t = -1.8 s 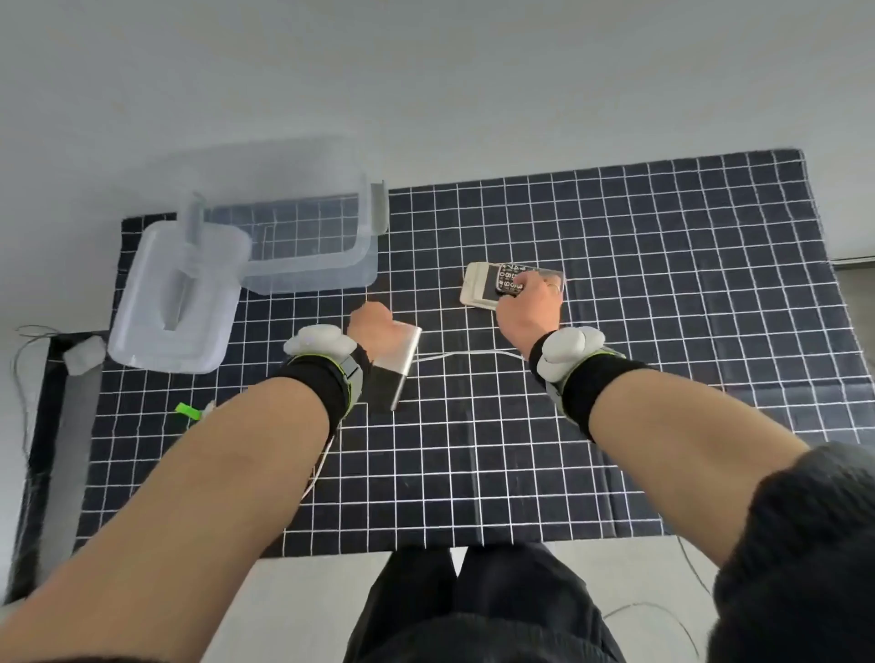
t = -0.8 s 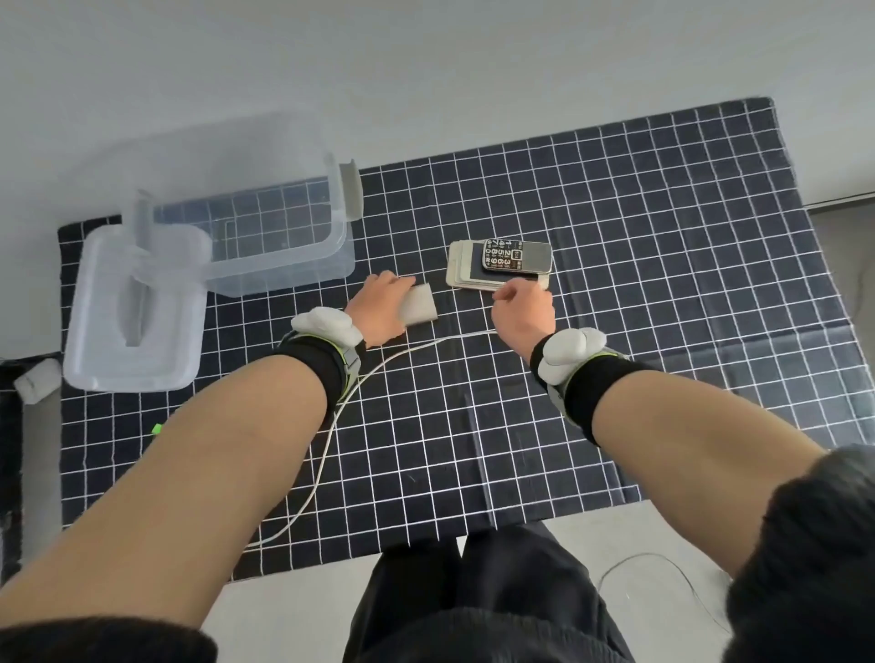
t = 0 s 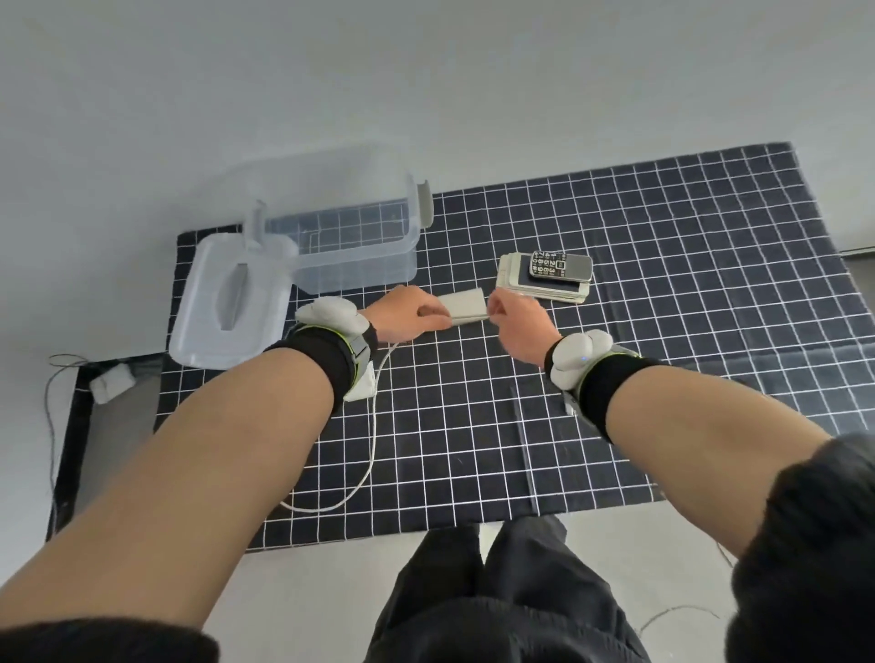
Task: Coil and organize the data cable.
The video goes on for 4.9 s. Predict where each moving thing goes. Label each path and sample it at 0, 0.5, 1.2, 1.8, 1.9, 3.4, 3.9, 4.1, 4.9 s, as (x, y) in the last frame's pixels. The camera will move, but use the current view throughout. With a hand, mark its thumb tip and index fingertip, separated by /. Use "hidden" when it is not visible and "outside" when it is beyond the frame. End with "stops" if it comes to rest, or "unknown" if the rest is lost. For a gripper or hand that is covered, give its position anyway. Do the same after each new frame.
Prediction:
white data cable with green tag: (375, 396) (335, 338) (315, 179) (392, 18) outside (416, 41) (411, 49) (409, 52) (478, 41)
left hand: (451, 320)/(448, 319) (395, 273)/(396, 278) (315, 71)/(321, 92) outside outside outside outside outside (405, 31)/(383, 37)
right hand: (504, 318)/(493, 313) (499, 271)/(489, 285) (577, 137)/(565, 156) (585, 42)/(572, 44) (565, 45)/(548, 56) (505, 64)/(479, 86) (507, 100)/(490, 95) (526, 62)/(492, 59) outside

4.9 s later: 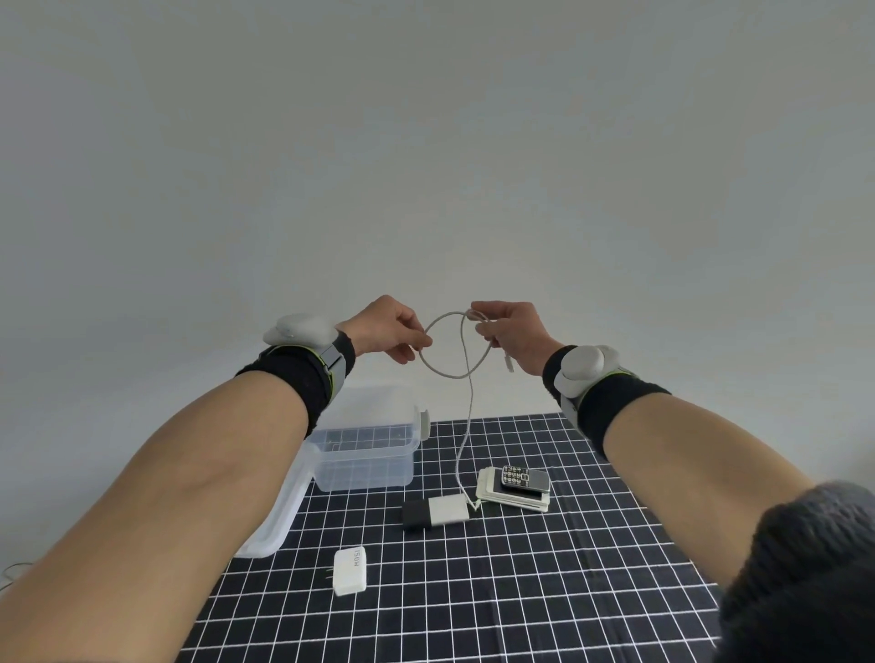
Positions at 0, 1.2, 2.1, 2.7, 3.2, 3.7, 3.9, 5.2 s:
white data cable with green tag: (458, 347) (462, 334) (463, 331) (460, 324) (460, 317) (456, 308) stops
left hand: (429, 343)/(419, 344) (427, 318)/(444, 311) (450, 325)/(451, 331) (440, 319)/(438, 326) (444, 309)/(440, 320) (432, 301)/(430, 311) (426, 299)/(424, 307) (436, 304)/(431, 314)
right hand: (483, 333)/(475, 313) (493, 337)/(491, 318) (479, 310)/(476, 311) (488, 313)/(488, 315) (481, 311)/(486, 312) (488, 330)/(482, 301) (490, 337)/(480, 312) (474, 313)/(474, 315)

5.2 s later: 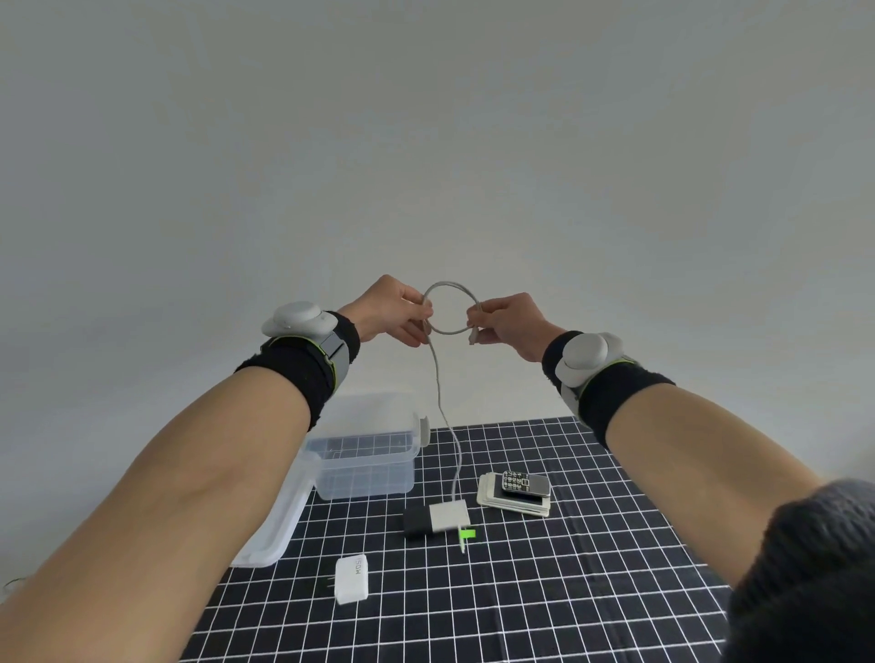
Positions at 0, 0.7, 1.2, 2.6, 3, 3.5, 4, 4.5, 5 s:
white data cable with green tag: (448, 313) (444, 309) (445, 307) (450, 289) (453, 296) (460, 307) (463, 314) (463, 322) (465, 315)
left hand: (432, 311)/(428, 321) (423, 308)/(424, 308) (430, 304)/(426, 307) (432, 294)/(431, 292) (432, 298)/(434, 299) (437, 309)/(438, 306) (439, 314)/(441, 321) (443, 321)/(441, 305) (445, 316)/(444, 312)
right hand: (470, 319)/(470, 321) (463, 324)/(462, 323) (465, 312)/(466, 320) (499, 307)/(498, 309) (501, 306)/(504, 301) (483, 316)/(493, 295) (491, 320)/(482, 303) (491, 320)/(476, 304) (485, 314)/(487, 305)

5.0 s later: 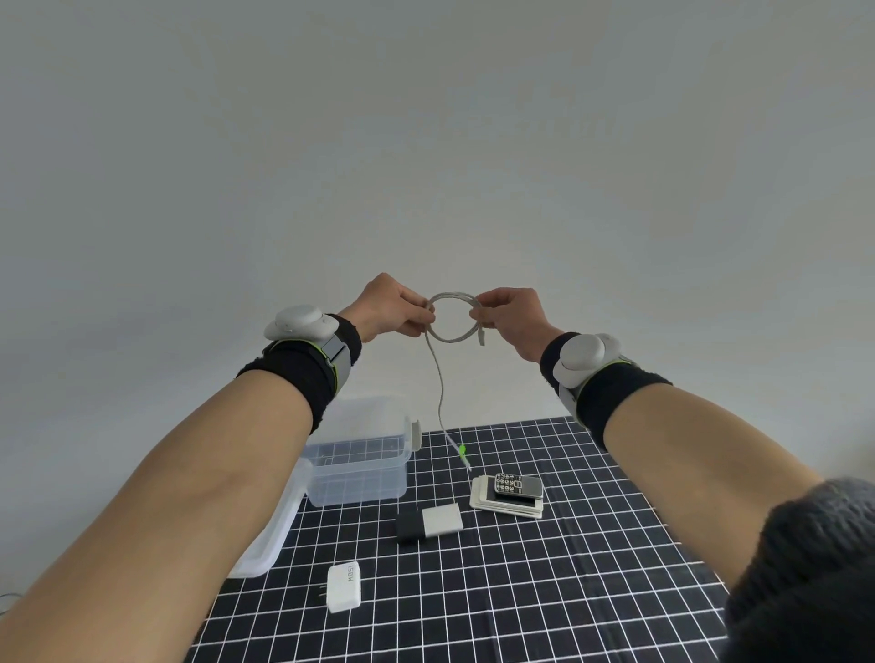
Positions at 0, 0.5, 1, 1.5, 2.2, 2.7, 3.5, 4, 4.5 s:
white data cable with green tag: (453, 319) (444, 296) (445, 291) (443, 299) (447, 317) (448, 326) (440, 323) (442, 317) (440, 310)
left hand: (432, 320)/(431, 316) (425, 304)/(420, 301) (429, 300)/(424, 298) (423, 307)/(418, 306) (424, 318)/(422, 317) (430, 322)/(419, 300) (415, 322)/(422, 324) (425, 318)/(425, 313) (432, 314)/(424, 310)
right hand: (472, 317)/(474, 309) (504, 341)/(498, 345) (482, 345)/(471, 348) (503, 293)/(520, 290) (470, 298)/(466, 300) (461, 323)/(460, 313) (457, 321)/(455, 312) (459, 319)/(459, 306) (456, 314)/(456, 302)

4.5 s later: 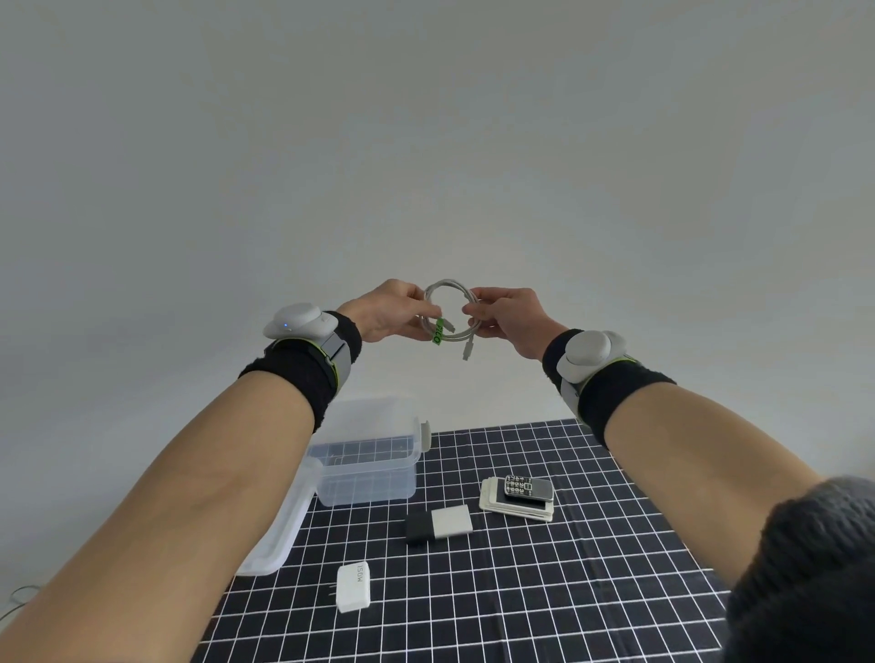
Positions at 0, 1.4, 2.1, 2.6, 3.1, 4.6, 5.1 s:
white data cable with green tag: (450, 312) (463, 310) (471, 316) (466, 333) (465, 358) (471, 348) (461, 344)
left hand: (442, 316)/(433, 311) (431, 334)/(434, 333) (445, 307)/(453, 311) (448, 321)/(448, 330) (445, 347)/(446, 355) (459, 334)/(457, 338) (444, 330)/(441, 335)
right hand: (466, 315)/(466, 303) (492, 310)/(483, 301) (490, 319)/(488, 308) (495, 346)/(486, 337) (492, 389)/(488, 377) (473, 357)/(495, 357) (482, 364)/(478, 356)

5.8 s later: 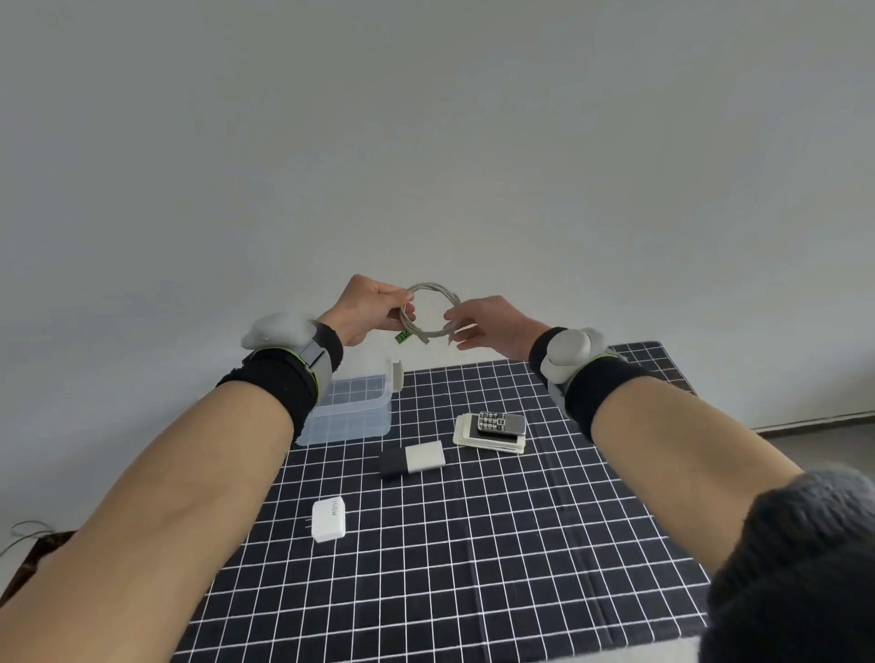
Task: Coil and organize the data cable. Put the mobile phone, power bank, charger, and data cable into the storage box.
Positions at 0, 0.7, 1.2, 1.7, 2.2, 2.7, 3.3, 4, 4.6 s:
white data cable with green tag: (431, 312) (453, 518) (454, 544) stops
stack of mobile phones: (491, 431) (491, 431) (491, 431) (491, 431) (491, 431) (498, 431) (497, 432) (419, 350) (348, 389)
right hand: (451, 321)/(448, 325) (483, 507)/(473, 512) (474, 499)/(475, 500) (421, 452)/(422, 453) (497, 437)/(506, 434) (509, 455)/(512, 418) (499, 452)/(505, 423) (422, 371)/(429, 347) (355, 401)/(359, 384)

